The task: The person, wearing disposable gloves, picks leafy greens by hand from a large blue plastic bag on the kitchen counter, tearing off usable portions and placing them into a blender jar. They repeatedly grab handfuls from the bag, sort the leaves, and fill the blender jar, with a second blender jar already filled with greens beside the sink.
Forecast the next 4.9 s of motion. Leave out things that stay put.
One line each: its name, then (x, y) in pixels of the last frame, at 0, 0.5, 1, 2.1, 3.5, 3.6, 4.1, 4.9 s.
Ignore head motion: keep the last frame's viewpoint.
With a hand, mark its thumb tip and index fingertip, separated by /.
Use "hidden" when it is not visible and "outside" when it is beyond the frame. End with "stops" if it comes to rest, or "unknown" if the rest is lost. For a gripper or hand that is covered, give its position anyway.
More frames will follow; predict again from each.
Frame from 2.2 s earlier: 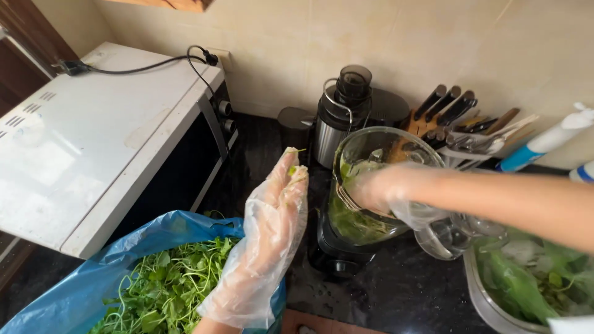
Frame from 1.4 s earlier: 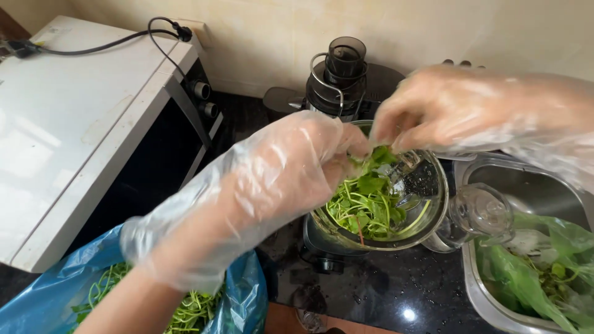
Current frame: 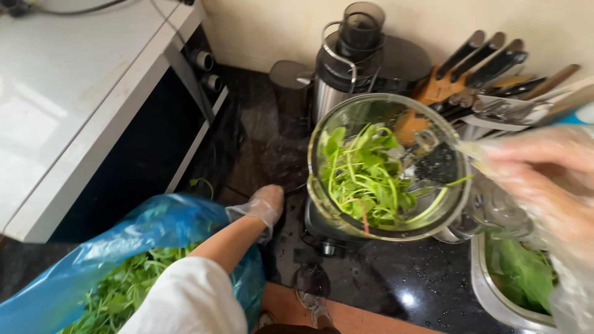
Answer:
small green sprig: hidden (281, 84) (375, 136) hidden hidden hidden hidden hidden
bunch of leafy greens: hidden hidden hidden hidden (76, 292) (116, 263) (79, 247) hidden
left hand: (275, 206)/(274, 203) (273, 123)/(262, 122) (365, 130)/(374, 130) (35, 312)/(40, 294) outside/(49, 302) outside/(45, 309) outside (32, 322)/(55, 297)
right hand: (501, 167)/(493, 155) (389, 215)/(381, 202) (537, 107)/(497, 97) (159, 301)/(114, 260) (109, 279)/(93, 266) (122, 268)/(107, 256) (81, 255)/(58, 226) (411, 97)/(414, 92)

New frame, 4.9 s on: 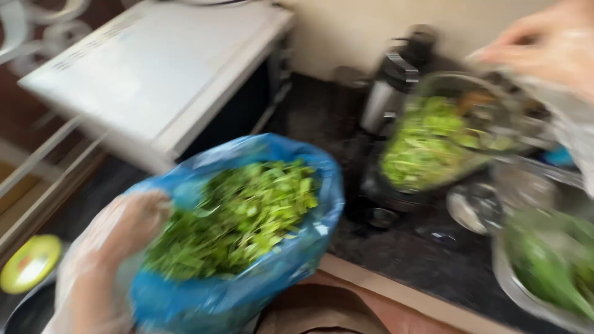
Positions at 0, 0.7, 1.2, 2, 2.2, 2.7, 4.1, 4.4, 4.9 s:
bunch of leafy greens: hidden hidden (187, 187) (180, 168) (170, 173) (184, 172) (206, 181) (189, 191) (191, 191)
left hand: (157, 211)/(169, 200) (109, 217)/(107, 183) (165, 209)/(162, 187) (139, 203)/(132, 191) (160, 202)/(153, 198) (173, 200)/(168, 202) (137, 236)/(131, 218) (150, 208)/(145, 193) (162, 203)/(161, 198)
right hand: (483, 61)/(482, 60) (160, 237)/(133, 224) (214, 181)/(181, 171) (191, 169)/(184, 159) (190, 170)/(183, 164) (199, 174)/(190, 167) (214, 169)/(206, 162) (206, 181)/(197, 174) (208, 178)/(198, 173)

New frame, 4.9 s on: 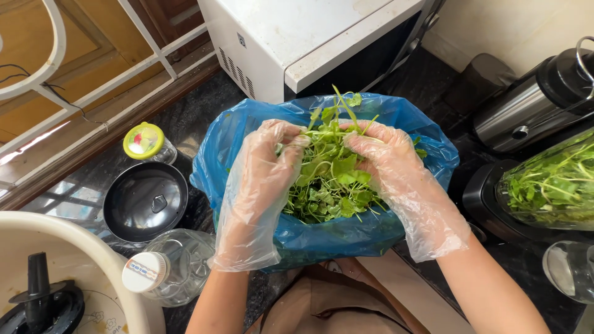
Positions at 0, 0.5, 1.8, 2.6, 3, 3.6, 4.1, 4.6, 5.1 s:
bunch of leafy greens: (329, 144) (317, 141) (304, 153) (292, 156) (330, 100) outside outside outside hidden
left hand: (301, 145)/(300, 139) (293, 146)/(295, 132) (288, 154)/(294, 138) (279, 154)/(287, 139) (322, 92)/(336, 77) outside outside (275, 146)/(287, 131) (311, 173)/(315, 168)
right hand: (351, 137)/(338, 128) (325, 144)/(315, 135) (358, 144)/(353, 134) (346, 164)/(345, 157) (366, 162)/(369, 153) (403, 167)/(404, 156) (396, 161)/(396, 157) (407, 140)/(405, 129) (357, 160)/(349, 150)

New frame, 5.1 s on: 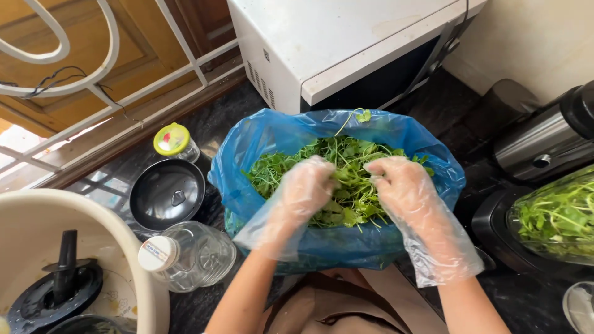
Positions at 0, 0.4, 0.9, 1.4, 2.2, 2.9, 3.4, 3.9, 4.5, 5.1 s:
bunch of leafy greens: hidden (303, 160) (336, 174) (311, 150) (576, 105) outside outside outside outside hidden
single green leaf with stem: hidden hidden hidden hidden hidden hidden (507, 181) (507, 181) (549, 152) outside
left hand: (331, 183)/(335, 180) (300, 168)/(302, 164) (316, 180)/(322, 156) (310, 155)/(318, 152) (573, 121)/(593, 96) outside outside outside (314, 157)/(317, 144) (358, 198)/(354, 180)
right hand: (377, 175)/(370, 164) (395, 168)/(389, 157) (355, 180)/(358, 179) (346, 159)/(347, 155) (394, 176)/(404, 163) (421, 168)/(418, 161) (419, 171)/(419, 175) (425, 169)/(430, 156) (415, 175)/(416, 178) (543, 145)/(549, 138)

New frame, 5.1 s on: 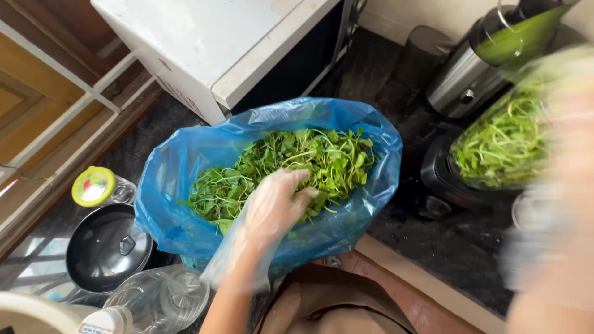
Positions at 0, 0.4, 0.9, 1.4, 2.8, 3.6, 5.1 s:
small green sprig: hidden (282, 174) (242, 167) (244, 170) (417, 185) hidden hidden
left hand: (312, 193)/(305, 176) (269, 180)/(276, 177) (231, 172)/(237, 173) (230, 172)/(241, 169) (266, 200)/(274, 184) (257, 190)/(267, 167) (216, 167)/(222, 145)
right hand: (466, 100)/(470, 92) (414, 148)/(416, 132) (267, 191)/(259, 142) (257, 184)/(257, 169) (437, 187)/(429, 176) (564, 285)/(558, 274) (292, 146)/(279, 132)

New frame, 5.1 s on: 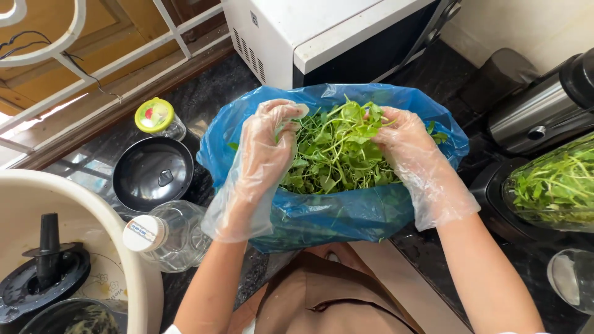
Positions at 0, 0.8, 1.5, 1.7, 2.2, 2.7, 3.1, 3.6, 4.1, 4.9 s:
bunch of leafy greens: (357, 125) (348, 111) (365, 109) (356, 116) (363, 117) (458, 55) outside outside outside hidden
left hand: (290, 129)/(303, 109) (337, 143)/(340, 117) (299, 123)/(298, 104) (339, 140)/(342, 122) (293, 120)/(292, 118) (300, 112)/(299, 79) (333, 102)/(330, 74) (310, 114)/(308, 88) (268, 108)/(258, 109) (284, 136)/(289, 129)
right hand: (364, 132)/(355, 115) (350, 115)/(340, 109) (369, 117)/(363, 108) (359, 122)/(351, 121) (375, 122)/(374, 114) (480, 62)/(458, 67) outside outside outside (361, 127)/(355, 122)

